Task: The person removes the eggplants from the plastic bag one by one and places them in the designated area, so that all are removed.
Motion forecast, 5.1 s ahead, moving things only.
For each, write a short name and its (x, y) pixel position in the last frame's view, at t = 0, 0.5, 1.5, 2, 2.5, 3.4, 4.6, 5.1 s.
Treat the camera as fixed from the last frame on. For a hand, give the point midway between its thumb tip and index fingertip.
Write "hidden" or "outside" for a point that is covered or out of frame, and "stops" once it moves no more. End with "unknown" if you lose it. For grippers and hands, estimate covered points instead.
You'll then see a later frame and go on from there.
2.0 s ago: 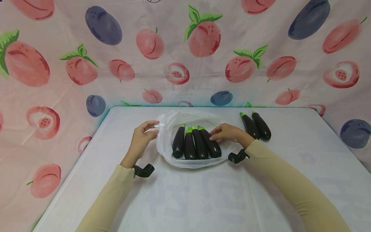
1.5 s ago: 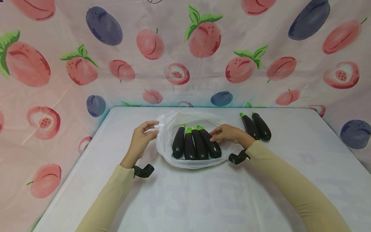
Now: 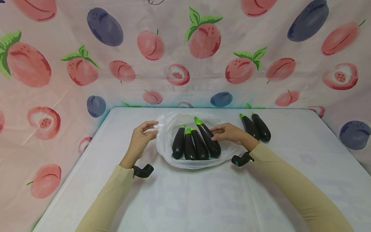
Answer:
dark purple eggplant with green stem: (209, 139) (211, 133) (224, 128) (234, 125) (246, 122) (271, 117) (279, 120) (277, 123)
right hand: (212, 134) (214, 130) (227, 125) (238, 122) (250, 121) (276, 115) (280, 117) (280, 120)

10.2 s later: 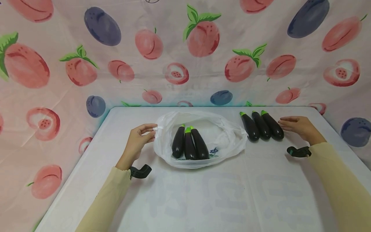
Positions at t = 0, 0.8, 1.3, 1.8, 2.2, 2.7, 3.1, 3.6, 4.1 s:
right hand: (280, 120) (282, 117) (279, 116) (262, 116) (247, 118) (233, 121) (223, 123) (213, 123) (206, 126)

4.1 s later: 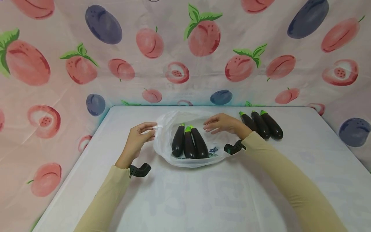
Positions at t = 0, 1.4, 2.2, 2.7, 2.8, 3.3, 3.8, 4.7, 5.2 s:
right hand: (206, 126) (200, 133) (198, 133) (198, 133) (198, 133) (199, 134) (199, 135) (199, 136) (201, 134)

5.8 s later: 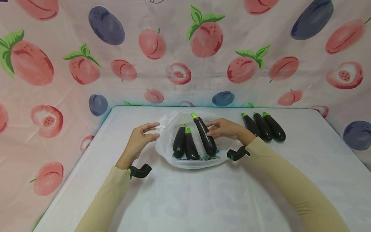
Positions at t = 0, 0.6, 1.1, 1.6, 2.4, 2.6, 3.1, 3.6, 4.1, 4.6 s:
dark purple eggplant with green stem: (205, 135) (212, 129) (222, 124) (237, 119) (265, 114) (270, 113) (278, 121) (289, 124) (296, 123) (295, 122)
right hand: (207, 130) (214, 123) (224, 117) (239, 113) (268, 108) (274, 109) (280, 116) (292, 120) (296, 120) (296, 119)

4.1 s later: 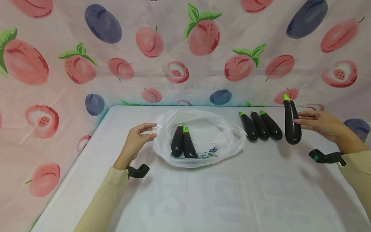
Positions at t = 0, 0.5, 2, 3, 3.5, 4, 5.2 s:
dark purple eggplant with green stem: (292, 121) (291, 120) (289, 122) (285, 122) (283, 122) (282, 123) (279, 124)
right hand: (293, 117) (292, 116) (291, 120) (286, 118) (286, 117) (285, 118) (283, 121)

